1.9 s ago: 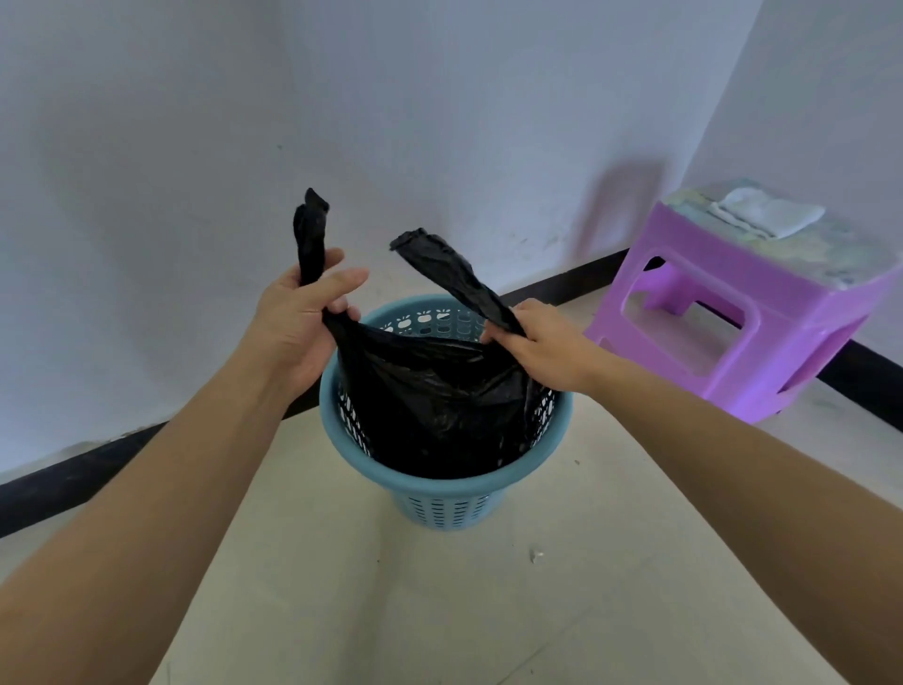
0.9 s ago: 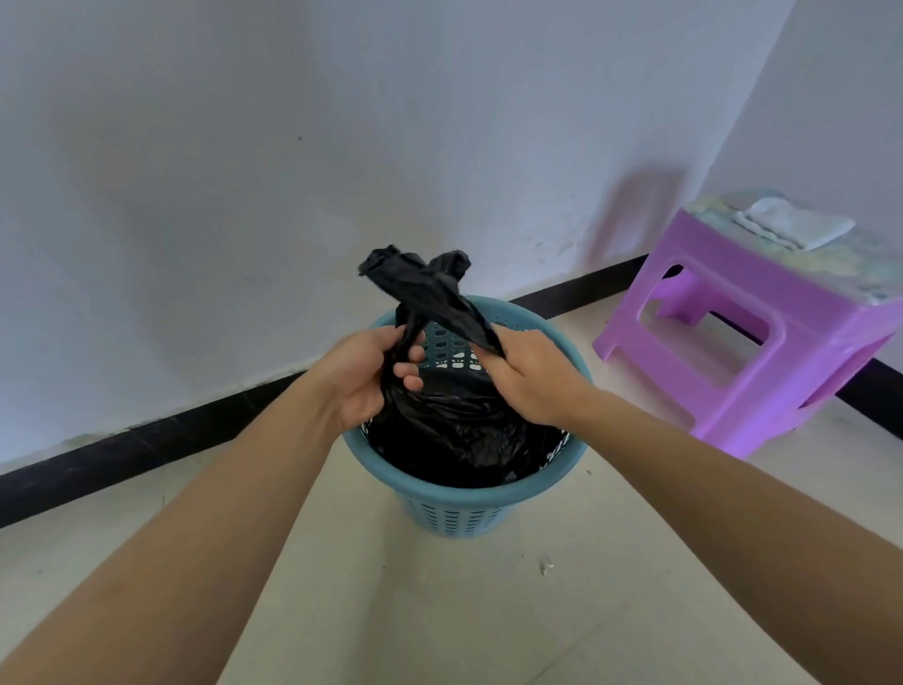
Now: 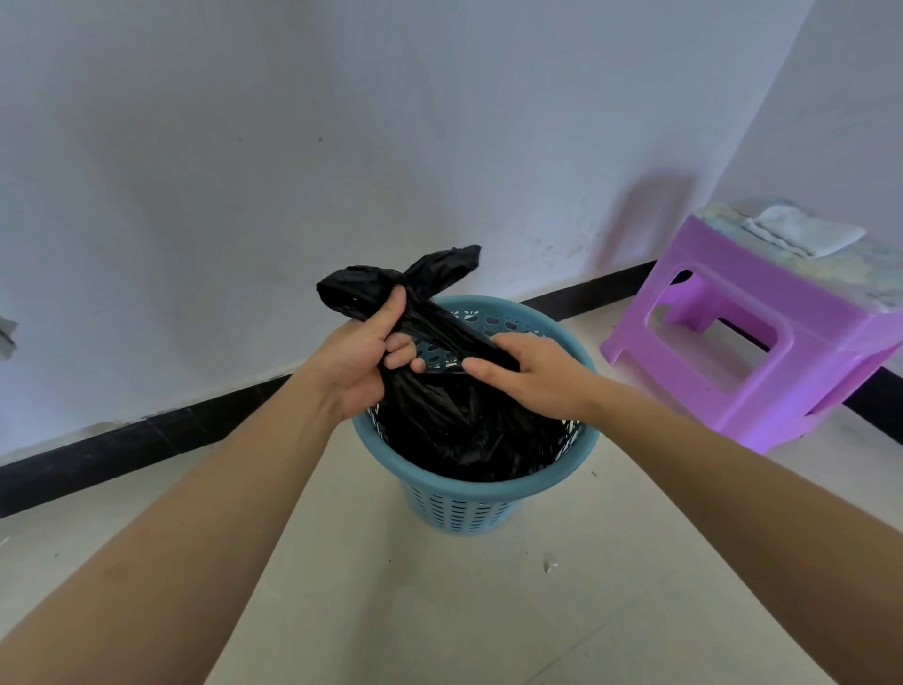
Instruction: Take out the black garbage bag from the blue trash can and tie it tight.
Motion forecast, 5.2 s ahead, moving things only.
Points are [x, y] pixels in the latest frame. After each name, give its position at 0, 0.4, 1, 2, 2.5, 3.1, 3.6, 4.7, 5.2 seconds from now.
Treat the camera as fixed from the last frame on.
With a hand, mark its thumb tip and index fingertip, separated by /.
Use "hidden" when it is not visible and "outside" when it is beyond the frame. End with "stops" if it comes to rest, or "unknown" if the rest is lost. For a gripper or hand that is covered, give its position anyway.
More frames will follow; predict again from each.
left hand: [411, 286]/[423, 315] [426, 291]/[436, 313] [427, 323]/[440, 348] [453, 321]/[460, 331] [444, 310]/[457, 313] [448, 328]/[444, 329] [426, 318]/[416, 314] [427, 362]/[424, 344] [418, 333]/[418, 320]
right hand: [465, 360]/[476, 370] [466, 355]/[478, 378] [484, 322]/[493, 345] [478, 282]/[477, 300] [503, 286]/[503, 289] [491, 290]/[493, 276] [481, 320]/[480, 323] [470, 348]/[461, 348] [441, 362]/[451, 374]

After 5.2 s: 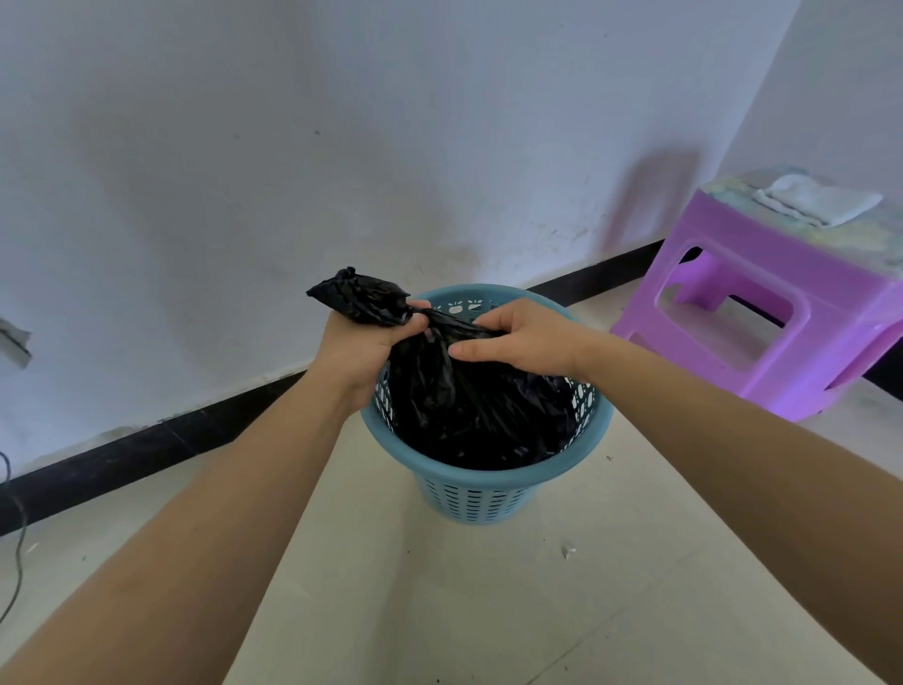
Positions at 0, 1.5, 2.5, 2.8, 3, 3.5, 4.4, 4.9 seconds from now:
left hand: [425, 323]/[425, 310] [443, 311]/[433, 318] [428, 310]/[425, 308] [430, 353]/[433, 345] [409, 366]/[426, 371] [435, 321]/[413, 306] [444, 355]/[429, 340] [443, 315]/[460, 343]
right hand: [450, 351]/[460, 363] [514, 290]/[524, 284] [497, 308]/[488, 291] [503, 305]/[502, 314] [581, 303]/[595, 323] [525, 291]/[533, 289] [483, 360]/[491, 365] [526, 300]/[533, 310]

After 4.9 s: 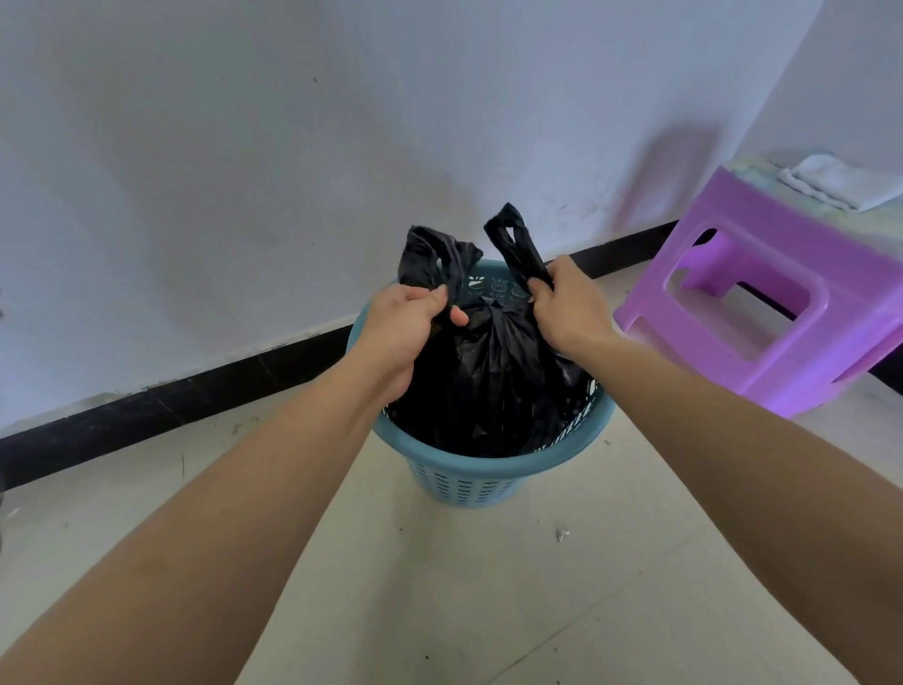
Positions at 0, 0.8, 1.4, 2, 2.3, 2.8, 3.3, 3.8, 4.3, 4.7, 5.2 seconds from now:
filled black garbage bag: [487, 379] [471, 393] [476, 384] [480, 393] [476, 395] [480, 393] [475, 387] [481, 387] [478, 386] [469, 381] [462, 385]
left hand: [446, 288]/[464, 319] [418, 279]/[430, 296] [435, 295]/[443, 291] [432, 314]/[444, 304] [452, 313]/[453, 306] [444, 300]/[447, 314] [427, 267]/[455, 264] [433, 278]/[445, 288] [446, 294]/[453, 284] [435, 288]/[427, 279] [423, 318]/[409, 303]
right hand: [534, 276]/[541, 287] [442, 334]/[448, 310] [483, 293]/[469, 304] [458, 323]/[456, 333] [451, 328]/[453, 336] [466, 271]/[462, 301] [498, 268]/[483, 276] [496, 264]/[480, 279] [480, 269]/[482, 263] [462, 277]/[468, 276] [456, 317]/[470, 331]

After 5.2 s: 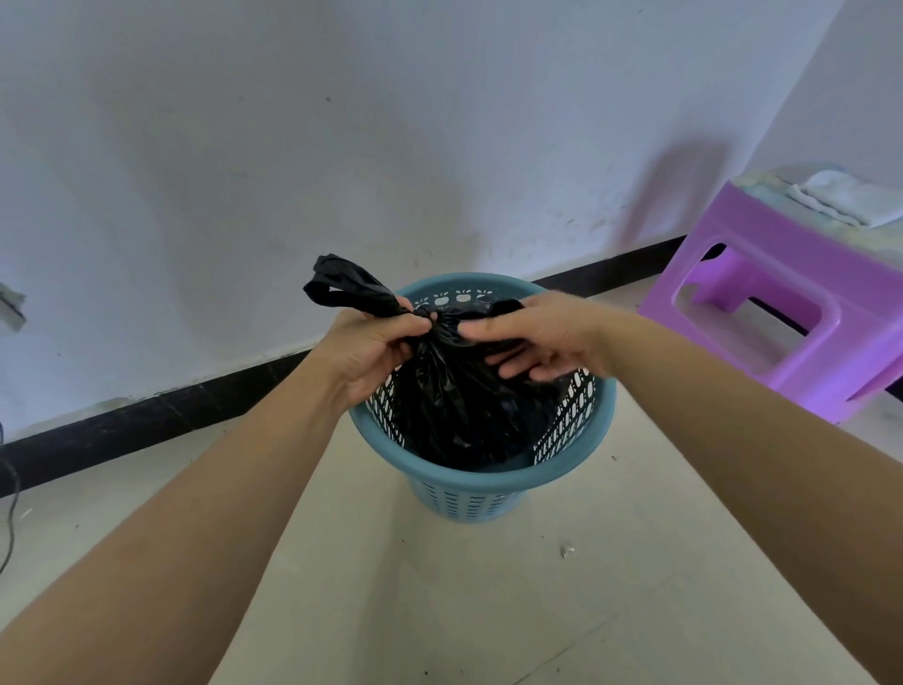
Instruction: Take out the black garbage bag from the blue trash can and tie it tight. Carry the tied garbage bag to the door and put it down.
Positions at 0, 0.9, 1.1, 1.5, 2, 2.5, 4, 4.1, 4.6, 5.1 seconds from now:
left hand: [429, 328]/[415, 313] [408, 318]/[415, 311] [416, 300]/[424, 293] [424, 304]/[418, 294] [429, 331]/[417, 318] [440, 300]/[429, 290] unknown
right hand: [460, 328]/[475, 342] [465, 330]/[455, 321] [456, 331]/[448, 313] [456, 347]/[434, 318] [458, 340]/[450, 338] [462, 300]/[466, 300] unknown

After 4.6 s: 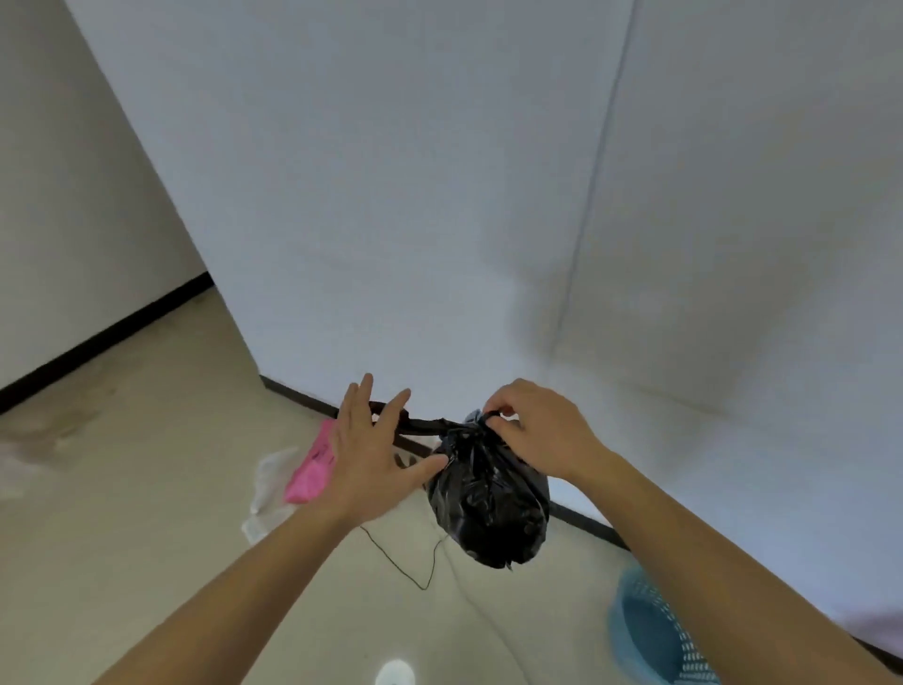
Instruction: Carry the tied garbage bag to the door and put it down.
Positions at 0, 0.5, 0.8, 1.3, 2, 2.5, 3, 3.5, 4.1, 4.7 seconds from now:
filled black garbage bag: [490, 494] [66, 436] [50, 375] outside [22, 177] [78, 142] [126, 155] [172, 159] [217, 237] [216, 254]
left hand: [446, 451]/[409, 385] [54, 416]/[65, 401] [19, 347]/[26, 337] outside [13, 162]/[19, 157] [69, 133]/[72, 128] [122, 148]/[126, 145] [167, 155]/[170, 154] [205, 236]/[207, 234] [200, 249]/[204, 249]
right hand: [489, 415]/[482, 415] [90, 369]/[72, 369] [68, 331]/[71, 328] [0, 243]/[3, 246] [44, 161]/[48, 164] [94, 132]/[95, 133] [141, 144]/[140, 145] [183, 150]/[183, 151] [226, 230]/[226, 232] [225, 250]/[227, 252]

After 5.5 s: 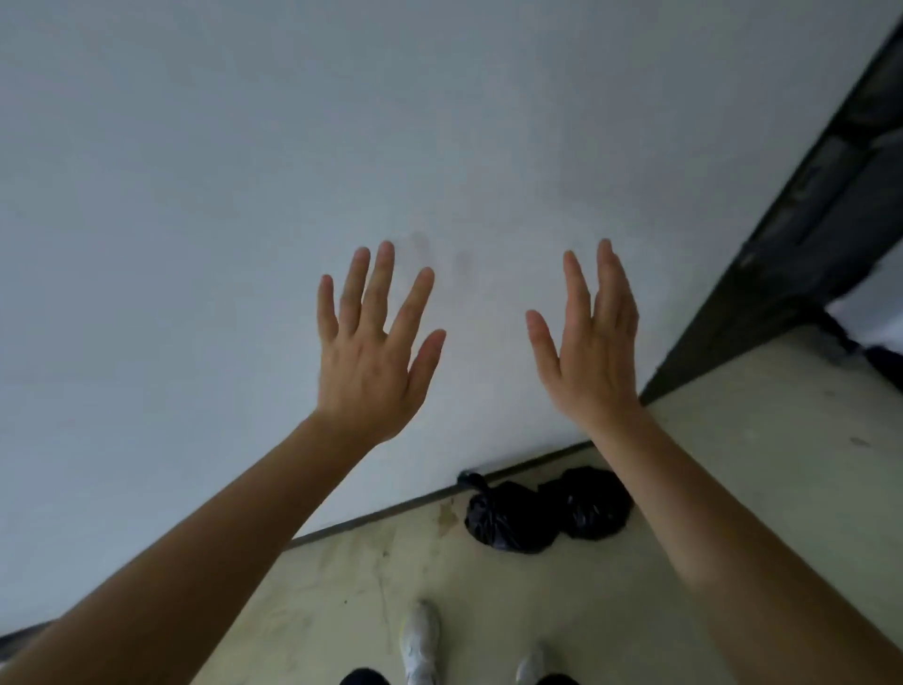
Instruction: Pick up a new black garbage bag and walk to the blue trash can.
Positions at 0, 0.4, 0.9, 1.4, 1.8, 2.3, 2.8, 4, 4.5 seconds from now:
left hand: [433, 331]/[419, 273] outside unknown
right hand: [535, 310]/[572, 254] [86, 387]/[75, 280] unknown

